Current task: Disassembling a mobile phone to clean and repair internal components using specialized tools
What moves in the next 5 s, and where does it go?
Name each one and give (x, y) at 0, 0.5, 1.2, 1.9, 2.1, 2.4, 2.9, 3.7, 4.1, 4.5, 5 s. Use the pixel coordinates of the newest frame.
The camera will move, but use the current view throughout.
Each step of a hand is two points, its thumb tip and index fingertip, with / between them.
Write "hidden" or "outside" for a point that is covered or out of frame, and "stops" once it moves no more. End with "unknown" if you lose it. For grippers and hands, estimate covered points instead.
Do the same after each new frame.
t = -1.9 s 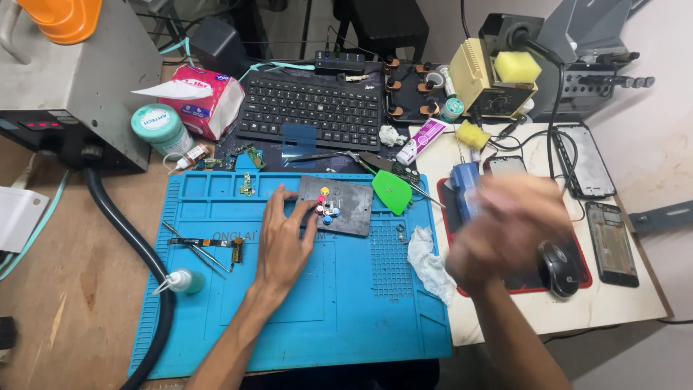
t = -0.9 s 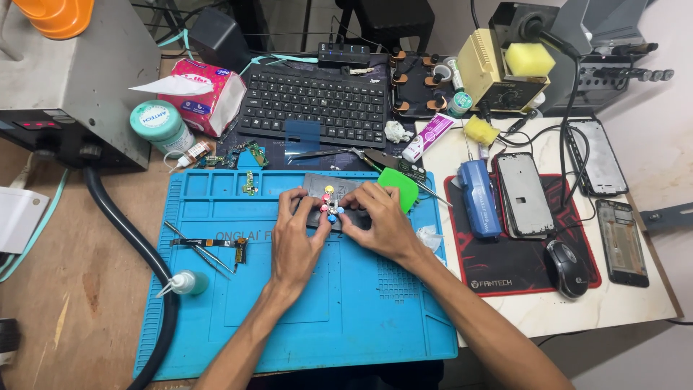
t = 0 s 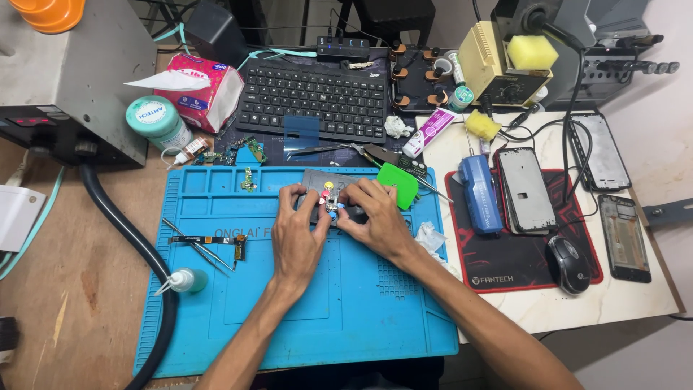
small phone circuit board: (332, 200) (332, 200) (334, 202) (337, 199) (356, 185) (358, 184) (357, 183) hidden hidden hidden hidden
left hand: (322, 208)/(324, 203) (315, 202)/(319, 196) (323, 199)/(323, 185) (325, 200)/(325, 192) (340, 220)/(326, 178) (340, 232)/(343, 177) (342, 222)/(339, 173) (316, 183)/(321, 170) stops
right hand: (338, 211)/(342, 205) (342, 209)/(345, 201) (332, 224)/(345, 208) (339, 211)/(343, 193) (358, 197)/(358, 179) (360, 197)/(360, 177) (358, 197)/(359, 178) (353, 198)/(351, 191) (344, 196)/(343, 195) (348, 193)/(346, 188) (353, 190)/(347, 187)

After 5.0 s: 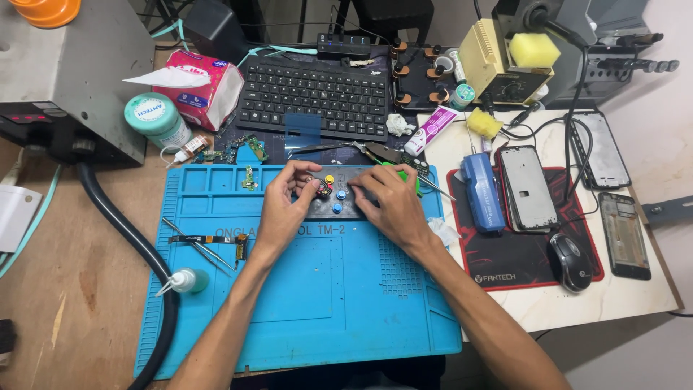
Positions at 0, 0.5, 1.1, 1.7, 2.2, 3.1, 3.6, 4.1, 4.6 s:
left hand: (315, 181)/(319, 168) (315, 182)/(319, 168) (315, 181)/(318, 168) (315, 182)/(319, 169) (317, 182)/(320, 169) (316, 182)/(320, 168) (324, 184)/(327, 173) (349, 196)/(350, 191) (344, 195)/(347, 189)
right hand: (356, 188)/(351, 185) (375, 192)/(362, 188) (382, 190)/(368, 183) (373, 201)/(362, 200) (380, 191)/(370, 189) (374, 182)/(369, 181) (372, 190)/(360, 182) (355, 206)/(355, 190) (359, 205)/(359, 191)

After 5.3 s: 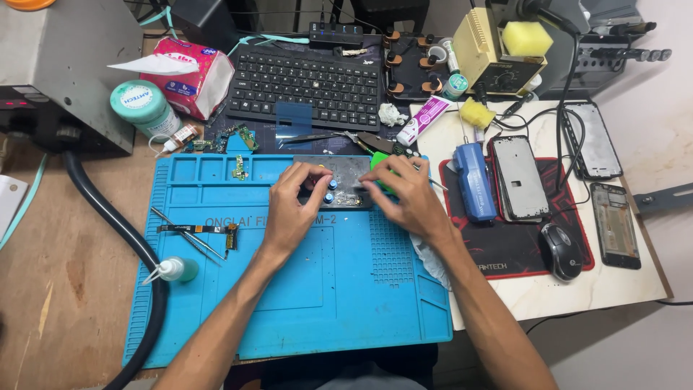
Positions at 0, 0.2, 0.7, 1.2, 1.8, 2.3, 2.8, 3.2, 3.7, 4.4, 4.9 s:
crumpled white tissue: (431, 258) (431, 258) (436, 239) (410, 223) (227, 239) (220, 241) (407, 161) (410, 177) (396, 194) (387, 200) (372, 206)
small squeeze bottle of green liquid: (178, 270) (178, 270) (178, 270) (178, 270) (178, 270) (203, 248) (351, 164) (352, 178) (342, 194) (338, 203) (346, 209)
left hand: (328, 177)/(331, 176) (337, 182)/(331, 193) (407, 243)/(395, 232) (404, 214)/(404, 199) (185, 282)/(155, 315) (212, 250)/(190, 237) (363, 170)/(376, 148) (369, 183)/(383, 163) (353, 205)/(367, 185) (350, 214)/(364, 196) (362, 218)/(376, 199)
right hand: (364, 186)/(365, 183) (387, 179)/(389, 182) (430, 263)/(427, 223) (402, 216)/(404, 196) (191, 241)/(227, 247) (190, 248)/(198, 239) (368, 150)/(370, 144) (378, 167)/(373, 163) (356, 185)/(352, 192) (367, 201)/(364, 194) (375, 204)/(364, 198)

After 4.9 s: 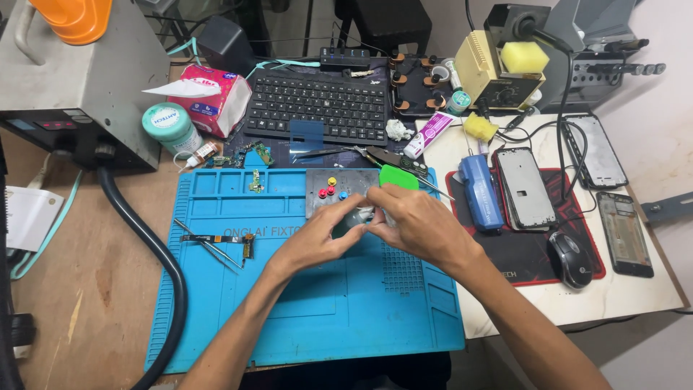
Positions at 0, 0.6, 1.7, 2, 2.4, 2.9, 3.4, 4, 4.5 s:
crumpled white tissue: (379, 214) (434, 206) (299, 209) (213, 202) (124, 195) (106, 187) (130, 196) (357, 174) (414, 222)
small squeeze bottle of green liquid: (355, 218) (372, 223) (371, 237) stops
black hot air gun with hose: outside outside outside outside outside outside outside outside (273, 152)
left hand: (370, 226)/(383, 208) (386, 239)/(391, 202) (134, 179)/(190, 174) (2, 174)/(43, 163) outside/(31, 171) outside/(4, 163) outside outside (214, 135)/(254, 122)
right hand: (382, 214)/(371, 208) (409, 171)/(404, 193) (254, 193)/(281, 230) (187, 199)/(172, 207) (88, 183)/(90, 191) (59, 182)/(67, 188) (75, 198)/(87, 204) (321, 168)/(318, 181) (386, 257)/(382, 219)

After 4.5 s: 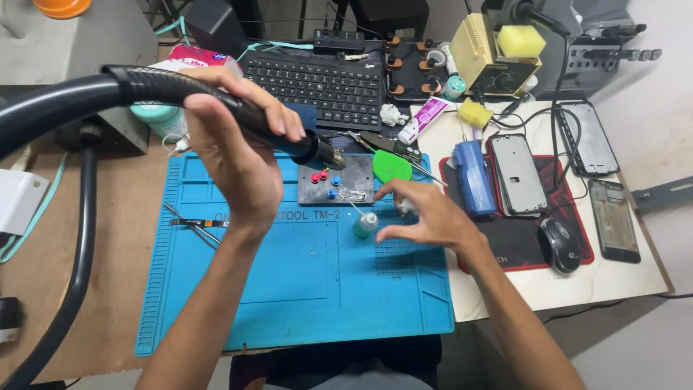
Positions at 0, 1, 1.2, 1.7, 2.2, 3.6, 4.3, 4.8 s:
crumpled white tissue: (407, 206) (479, 150) (495, 138) (422, 168) (433, 164) stops
small squeeze bottle of green liquid: (365, 225) (441, 134) stops
black hot air gun with hose: (260, 121) (353, 131) (356, 126) (353, 129) (351, 124) (352, 126) (359, 131) (362, 133)
left hand: (198, 104)/(242, 94) (383, 89)/(357, 137) (385, 90)/(362, 134) (376, 92)/(377, 134) (380, 94)/(375, 132) (385, 103)/(378, 142) (394, 110)/(381, 149) (401, 117)/(385, 155)
right hand: (379, 240)/(375, 203) (426, 145)/(450, 119) (475, 117)/(484, 125) (417, 165)/(404, 159) (424, 158)/(415, 152) (420, 159)/(412, 155) stops

